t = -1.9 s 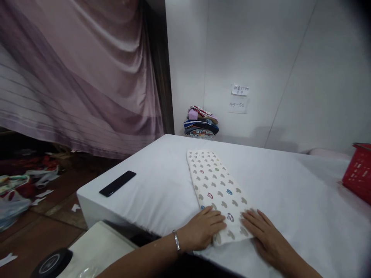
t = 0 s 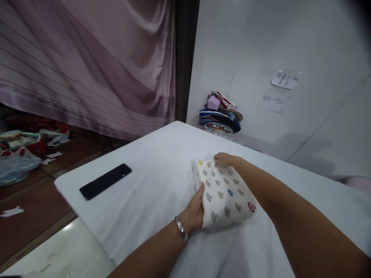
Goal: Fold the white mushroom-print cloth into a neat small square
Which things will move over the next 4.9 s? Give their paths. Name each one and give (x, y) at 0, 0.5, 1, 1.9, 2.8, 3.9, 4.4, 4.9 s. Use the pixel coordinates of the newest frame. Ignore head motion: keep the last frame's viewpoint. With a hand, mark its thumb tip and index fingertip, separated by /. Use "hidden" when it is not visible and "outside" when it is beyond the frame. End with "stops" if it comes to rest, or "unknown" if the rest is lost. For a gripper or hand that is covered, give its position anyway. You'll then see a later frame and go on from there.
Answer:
white mushroom-print cloth: (224, 195) (222, 189) (221, 188) (280, 238) (297, 251) (296, 252) (298, 254) (293, 248)
left hand: (204, 182)/(224, 189) (212, 196)/(213, 192) (204, 184)/(210, 190) outside (260, 211)/(251, 211) (248, 207)/(246, 206) (258, 207)/(252, 206) (248, 203)/(243, 203)
right hand: (219, 163)/(215, 163) (216, 161)/(213, 158) (223, 160)/(221, 153) (301, 213)/(301, 198) (340, 271)/(342, 257) (343, 277)/(338, 255) stops

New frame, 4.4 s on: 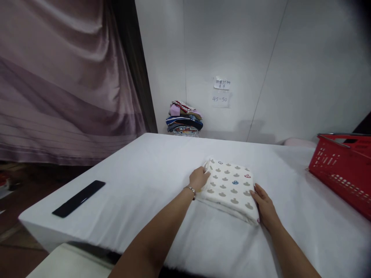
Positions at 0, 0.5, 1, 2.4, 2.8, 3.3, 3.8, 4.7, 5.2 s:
white mushroom-print cloth: (228, 188) (227, 187) (226, 185) (224, 184) (225, 185) (223, 182) (223, 186) (239, 189) (236, 188)
left hand: (208, 173)/(205, 174) (203, 174)/(201, 176) (204, 173)/(201, 175) (195, 197)/(199, 180) (194, 191)/(205, 189) (193, 196)/(202, 189) (200, 182)/(196, 179) (209, 179)/(208, 182) (208, 179)/(208, 187)
right hand: (251, 190)/(253, 183) (251, 189)/(254, 183) (250, 190)/(255, 181) (218, 203)/(210, 190) (217, 206)/(209, 193) (223, 211)/(218, 193) (244, 196)/(248, 184) (214, 180)/(216, 177) (216, 183)/(214, 179)

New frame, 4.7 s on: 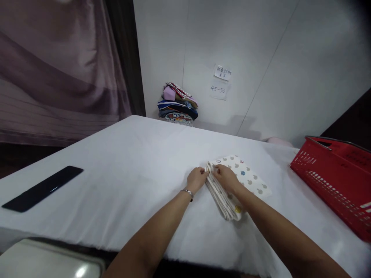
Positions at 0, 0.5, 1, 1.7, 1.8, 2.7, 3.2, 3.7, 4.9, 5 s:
right hand: (214, 172)/(214, 169) (215, 175)/(212, 171) (209, 177)/(210, 174) (214, 179)/(209, 178) (213, 178)/(208, 177) (217, 200)/(209, 189) (218, 209)/(210, 195) (214, 182)/(214, 183) (211, 181)/(212, 182) (209, 184)/(212, 181)

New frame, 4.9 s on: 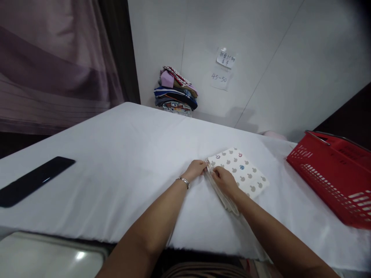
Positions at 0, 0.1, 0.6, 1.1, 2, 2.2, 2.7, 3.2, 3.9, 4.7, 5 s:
left hand: (208, 164)/(206, 170) (208, 163)/(207, 170) (203, 160)/(202, 161) (210, 168)/(207, 168) (213, 167)/(214, 168) (212, 166)/(213, 167) (213, 174)/(222, 175) (213, 178)/(221, 178) (216, 181)/(222, 182) stops
right hand: (212, 173)/(213, 175) (210, 176)/(213, 173) (216, 171)/(218, 172) (217, 170)/(218, 172) (219, 177)/(217, 173) (237, 190)/(232, 187) (231, 199)/(230, 194) (230, 195)/(228, 195) (232, 193)/(227, 194) (227, 197)/(227, 195) (228, 195)/(227, 196)

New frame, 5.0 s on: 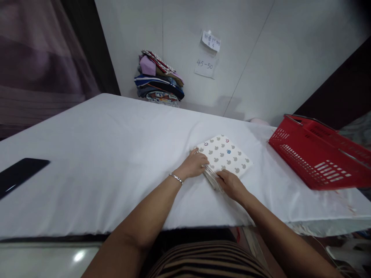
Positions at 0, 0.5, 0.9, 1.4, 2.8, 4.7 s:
left hand: (203, 167)/(209, 167) (205, 165)/(207, 167) (202, 166)/(205, 167) (200, 160)/(202, 161) (211, 156)/(203, 146) (212, 157)/(204, 147)
right hand: (217, 178)/(216, 179) (219, 179)/(217, 179) (215, 180)/(213, 179) (213, 184)/(210, 175) (227, 160)/(229, 149) (233, 152)/(234, 146)

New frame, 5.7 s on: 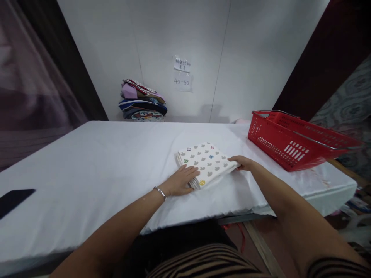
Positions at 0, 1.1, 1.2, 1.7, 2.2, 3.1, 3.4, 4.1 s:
white mushroom-print cloth: (205, 164) (206, 164) (205, 164) (205, 163) (205, 162) (192, 168) (192, 168) (184, 169)
left hand: (192, 189)/(201, 174) (187, 180)/(201, 173) (188, 184)/(201, 175) (200, 193)/(207, 175) (194, 187)/(208, 174) (170, 148)/(169, 149) (167, 158)/(165, 155) (161, 154)/(165, 156)
right hand: (228, 159)/(228, 161) (235, 168)/(230, 160) (236, 168)/(230, 160) (236, 166)/(230, 158) (236, 165)/(229, 158) unknown

